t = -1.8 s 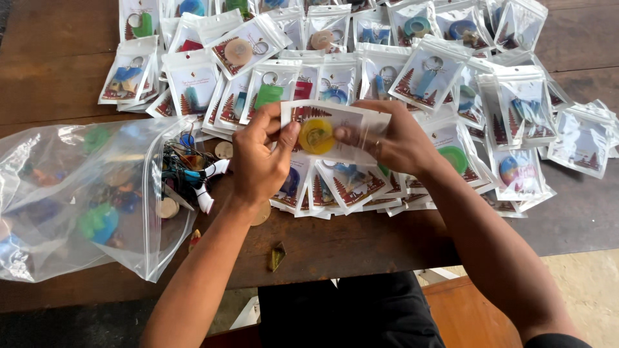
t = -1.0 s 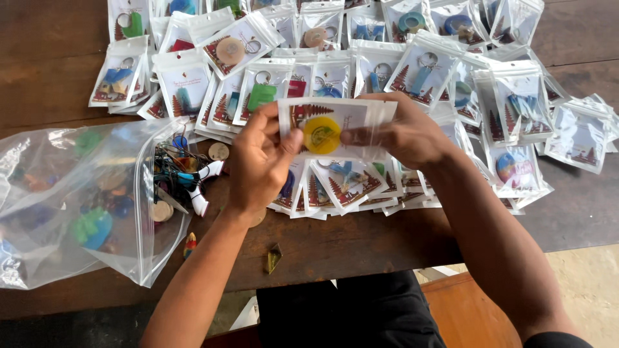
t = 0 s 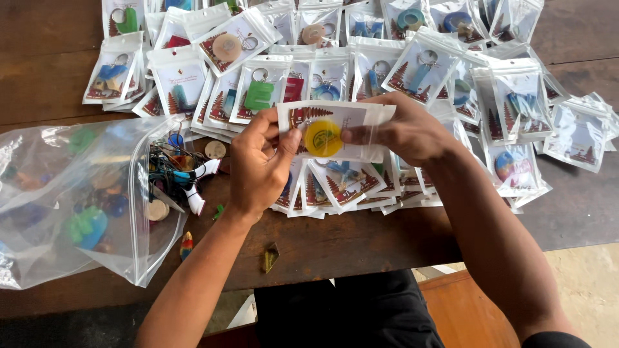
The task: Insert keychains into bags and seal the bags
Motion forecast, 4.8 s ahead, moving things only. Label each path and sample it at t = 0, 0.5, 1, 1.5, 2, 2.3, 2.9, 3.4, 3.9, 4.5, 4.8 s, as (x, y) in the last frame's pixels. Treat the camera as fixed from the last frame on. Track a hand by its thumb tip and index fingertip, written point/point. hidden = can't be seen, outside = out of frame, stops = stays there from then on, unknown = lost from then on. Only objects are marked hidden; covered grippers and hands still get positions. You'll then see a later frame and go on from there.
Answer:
yellow round keychain: (323, 137) (324, 140) (333, 147) (329, 144) (330, 144) (329, 143) (303, 124) (300, 125) (319, 134) (316, 130) (317, 127)
white zip pouch with printed card: (335, 131) (332, 134) (336, 139) (331, 139) (333, 135) (331, 135) (300, 117) (297, 117) (314, 126) (305, 121) (305, 120)
left hand: (294, 132)/(298, 119) (297, 139)/(292, 121) (301, 145)/(296, 122) (317, 155)/(308, 111) (311, 152)/(301, 109) (307, 143)/(301, 108) (281, 125)/(269, 98) (283, 124)/(269, 102) (304, 136)/(292, 110) (288, 124)/(281, 100) (281, 124)/(282, 105)
right hand: (349, 134)/(337, 135) (347, 126)/(334, 138) (347, 131)/(335, 141) (345, 133)/(333, 145) (341, 125)/(334, 132) (336, 129)/(323, 126) (331, 127)/(350, 116) (339, 126)/(310, 99) (357, 133)/(320, 111) (339, 130)/(333, 121) (341, 137)/(336, 122)

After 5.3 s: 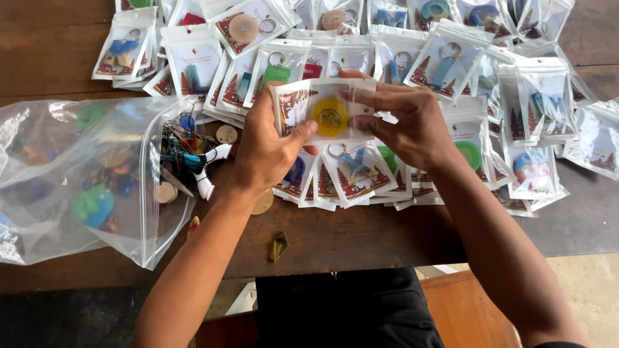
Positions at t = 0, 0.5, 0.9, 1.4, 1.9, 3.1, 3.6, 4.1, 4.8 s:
yellow round keychain: (329, 117) (328, 123) (321, 119) (322, 119) (305, 113) (293, 94) (341, 156) (346, 178) outside
white zip pouch with printed card: (323, 111) (323, 112) (323, 110) (322, 109) (321, 108) (317, 93) (348, 132) (340, 157) outside
left hand: (312, 118)/(303, 92) (311, 119)/(308, 85) (310, 120)/(304, 80) (312, 119)/(298, 77) (308, 113)/(287, 74) (295, 109)/(289, 75) (313, 122)/(324, 120) (326, 121)/(324, 142) (316, 105)/(326, 121)
right hand: (350, 124)/(342, 93) (351, 131)/(352, 110) (351, 128)/(345, 120) (353, 125)/(347, 119) (352, 136)/(334, 128) (369, 105)/(346, 94) (373, 103)/(377, 83) (353, 115)/(348, 133) outside

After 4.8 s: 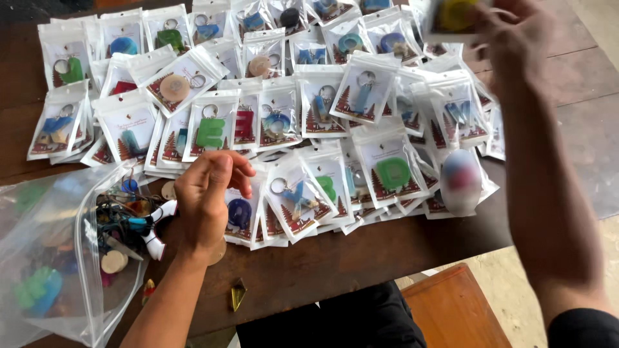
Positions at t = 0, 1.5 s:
yellow round keychain: (458, 14) (432, 39)
white zip pouch with printed card: (457, 17) (430, 35)
empty white zip pouch with printed card: (496, 135) (533, 94)
left hand: (229, 159)/(246, 170) (235, 171)/(257, 177)
right hand: (465, 13)/(480, 4) (520, 109)/(506, 117)

